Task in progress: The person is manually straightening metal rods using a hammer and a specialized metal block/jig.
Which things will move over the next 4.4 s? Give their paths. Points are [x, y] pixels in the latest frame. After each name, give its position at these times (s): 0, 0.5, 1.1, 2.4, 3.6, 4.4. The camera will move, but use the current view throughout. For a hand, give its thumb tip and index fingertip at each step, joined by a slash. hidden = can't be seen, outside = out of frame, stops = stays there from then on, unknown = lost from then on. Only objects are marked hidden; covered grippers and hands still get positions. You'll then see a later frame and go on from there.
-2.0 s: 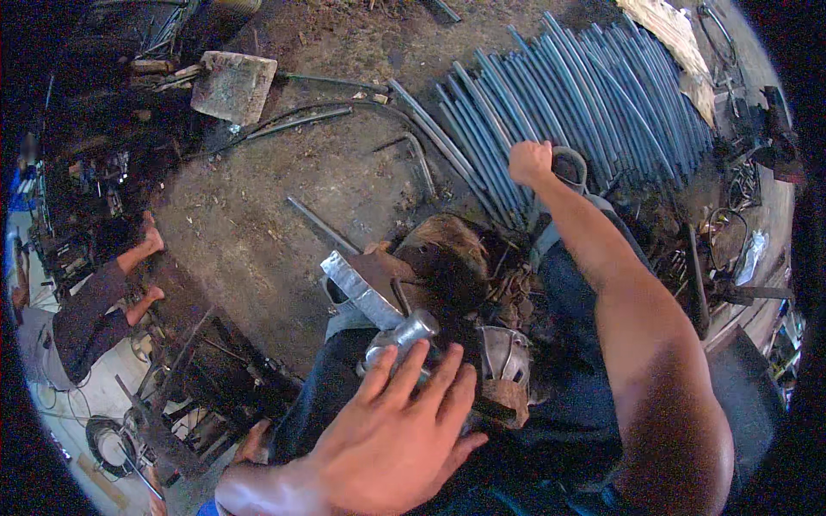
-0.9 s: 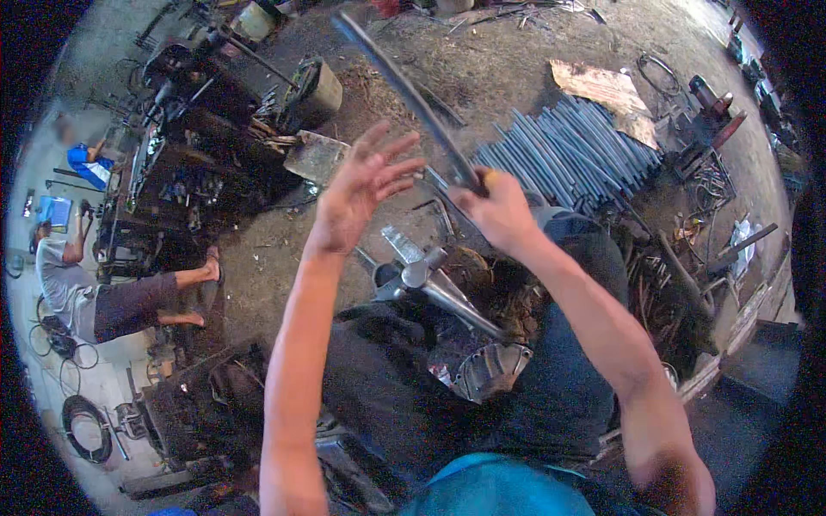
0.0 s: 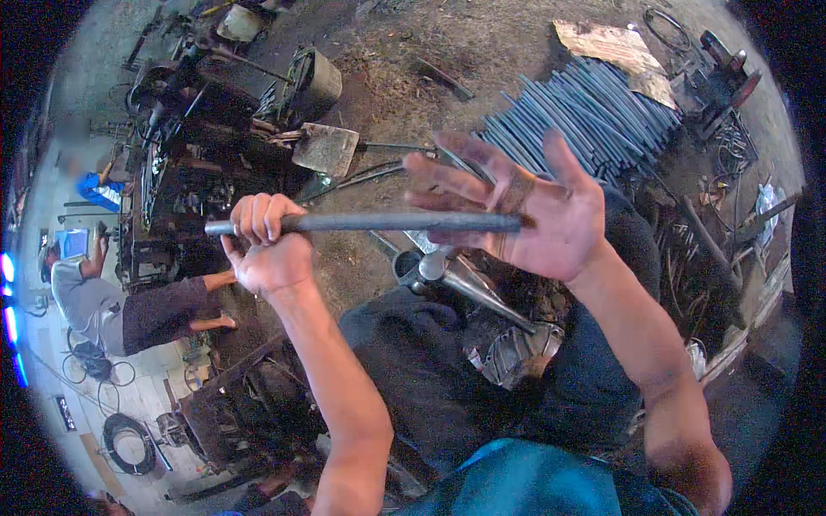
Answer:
gray metal rod: [368, 222] [401, 240] [383, 263] [451, 238] [401, 217] [477, 170]
left hand: [219, 227]/[238, 233] [225, 227]/[239, 245] [220, 232]/[230, 250] [193, 354]/[230, 174] [280, 190]/[276, 180] [366, 224]/[376, 206]
right hand: [547, 122]/[445, 148] [637, 140]/[499, 117] unknown

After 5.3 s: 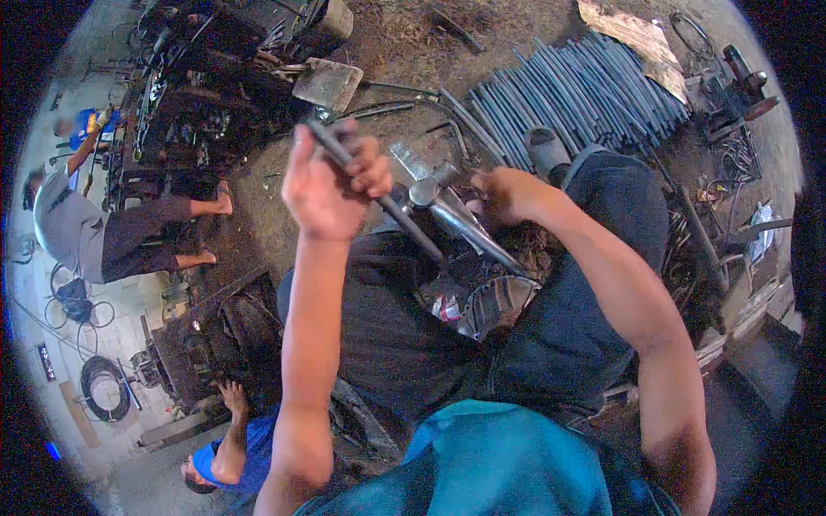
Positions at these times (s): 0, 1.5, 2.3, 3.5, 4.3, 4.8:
gray metal rod: [382, 197] [439, 274] [447, 295] [473, 312] [492, 295] [503, 305]
steel ball-peen hammer: [457, 223] [457, 223] [457, 223] [493, 225] [486, 274] [499, 275]
left hand: [309, 127]/[357, 133] [369, 148]/[396, 180] [396, 180]/[422, 213] [437, 226]/[450, 238] [460, 224]/[479, 225] [474, 227]/[490, 233]
right hand: [484, 208]/[486, 195] [483, 205]/[489, 196] [479, 217]/[483, 206] [482, 183]/[496, 211] [481, 227]/[493, 249] [489, 228]/[491, 253]

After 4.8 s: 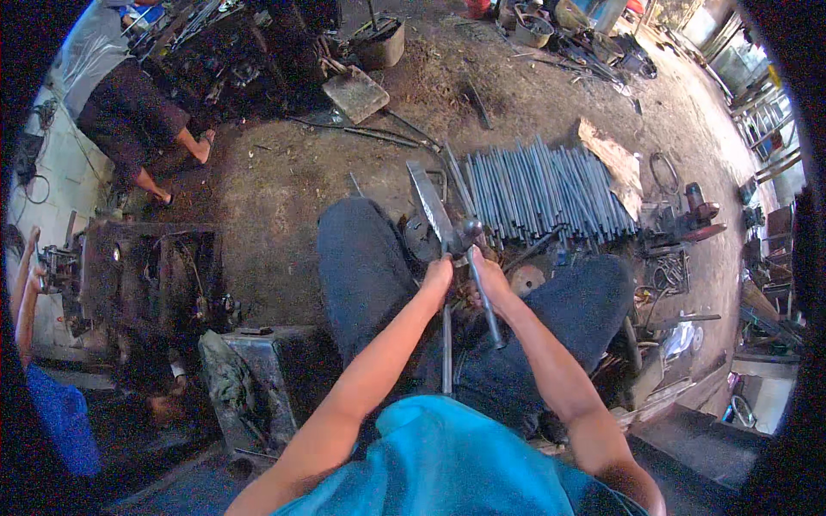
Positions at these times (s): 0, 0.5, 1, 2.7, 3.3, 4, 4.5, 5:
steel ball-peen hammer: [480, 273] [480, 260] [468, 223] [462, 233] [449, 224] [466, 211] [473, 215] [466, 228]
left hand: [443, 252]/[451, 264] [453, 263]/[454, 269] [458, 278]/[451, 282] [473, 270]/[468, 280] [457, 282]/[453, 282] [462, 280]/[458, 282] [460, 262]/[449, 273] [451, 258]/[449, 278]
right hand: [470, 245]/[461, 269] [482, 241]/[478, 264] [483, 211]/[475, 236] [477, 223]/[468, 249] [472, 214]/[466, 239] [497, 208]/[481, 232] [497, 208]/[483, 234] [480, 221]/[475, 246]

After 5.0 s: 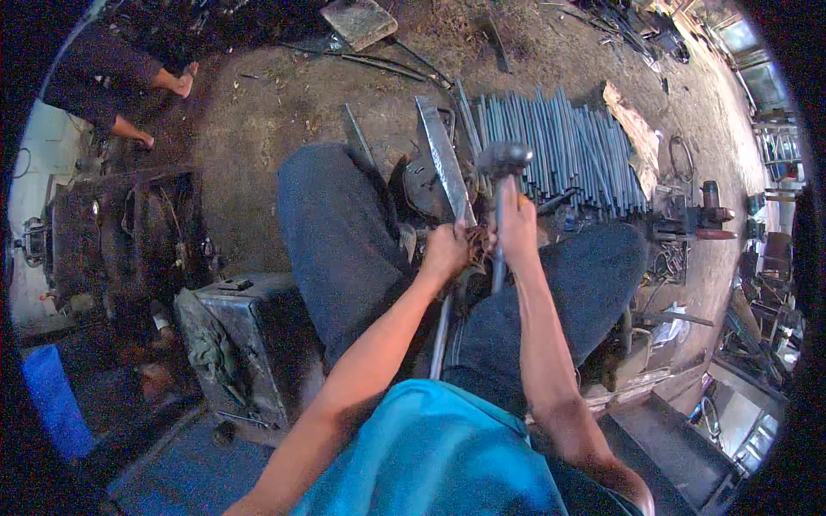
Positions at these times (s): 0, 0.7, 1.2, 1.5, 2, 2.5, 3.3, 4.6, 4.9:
gray metal rod: [448, 304] [447, 304] [452, 304] [456, 299] [454, 307] [455, 302] [451, 296] [417, 295] [453, 222]
steel ball-peen hammer: [502, 200] [527, 191] [516, 193] [491, 210] [497, 213] [521, 207] [500, 218] [509, 221] [540, 186]
left hand: [465, 218]/[459, 238] [465, 221]/[456, 239] [466, 221]/[460, 242] [468, 218]/[468, 237] [465, 217]/[467, 238] [463, 217]/[473, 242] [466, 214]/[481, 238] [453, 236]/[443, 244] [456, 233]/[442, 248]
right hand: [509, 185]/[498, 212] [529, 183]/[510, 207] [521, 176]/[509, 205] [493, 201]/[493, 218] [496, 202]/[502, 216] [514, 194]/[508, 214] [499, 207]/[496, 233] [511, 196]/[503, 219] [544, 167]/[532, 199]

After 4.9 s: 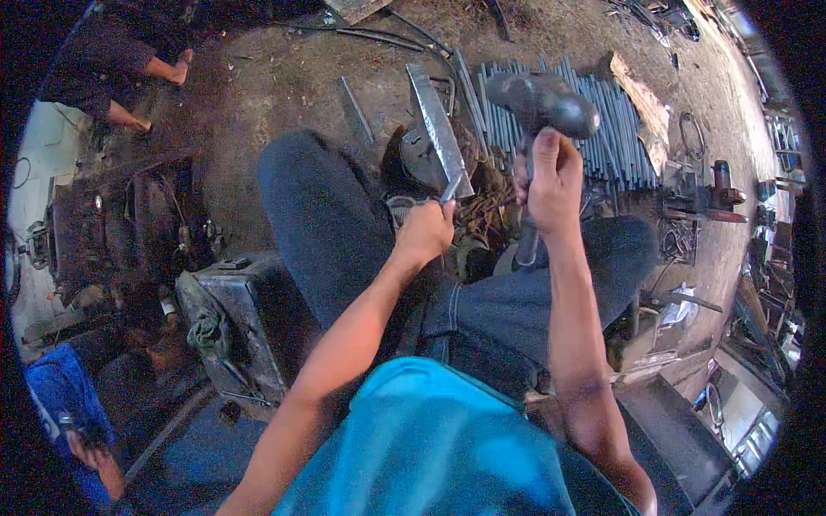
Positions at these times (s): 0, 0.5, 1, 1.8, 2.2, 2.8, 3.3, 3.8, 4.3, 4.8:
steel ball-peen hammer: [534, 152] [529, 167] [509, 170] [518, 172] [525, 162] [537, 149] [516, 181] [498, 183] [499, 197] [488, 200]
right hand: [537, 131]/[527, 167] [530, 140]/[519, 169] [509, 152]/[504, 178] [511, 159]/[507, 179] [530, 137]/[516, 166] [540, 129]/[529, 163] [515, 156]/[511, 185] [490, 168]/[494, 187] [492, 170]/[487, 193] [491, 177]/[490, 190]

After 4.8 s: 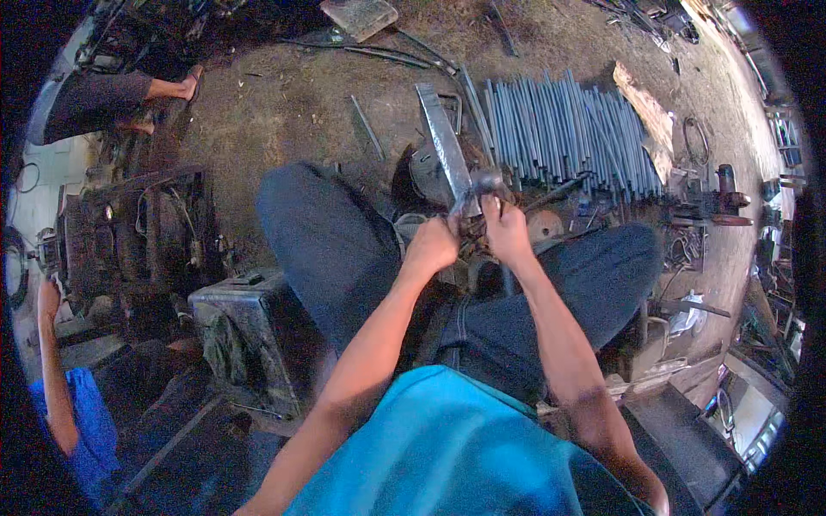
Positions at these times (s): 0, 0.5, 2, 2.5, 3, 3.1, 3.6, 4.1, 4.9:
steel ball-peen hammer: [490, 217] [519, 191] [521, 190] [500, 202] [498, 212] [508, 198] [486, 215] [488, 217] [499, 200]
right hand: [493, 194]/[493, 206] [522, 177]/[506, 198] [529, 156]/[514, 189] [510, 178]/[501, 211] [499, 189]/[488, 217] [517, 173]/[504, 203] [489, 193]/[485, 221] [495, 198]/[489, 216] [502, 185]/[497, 209]

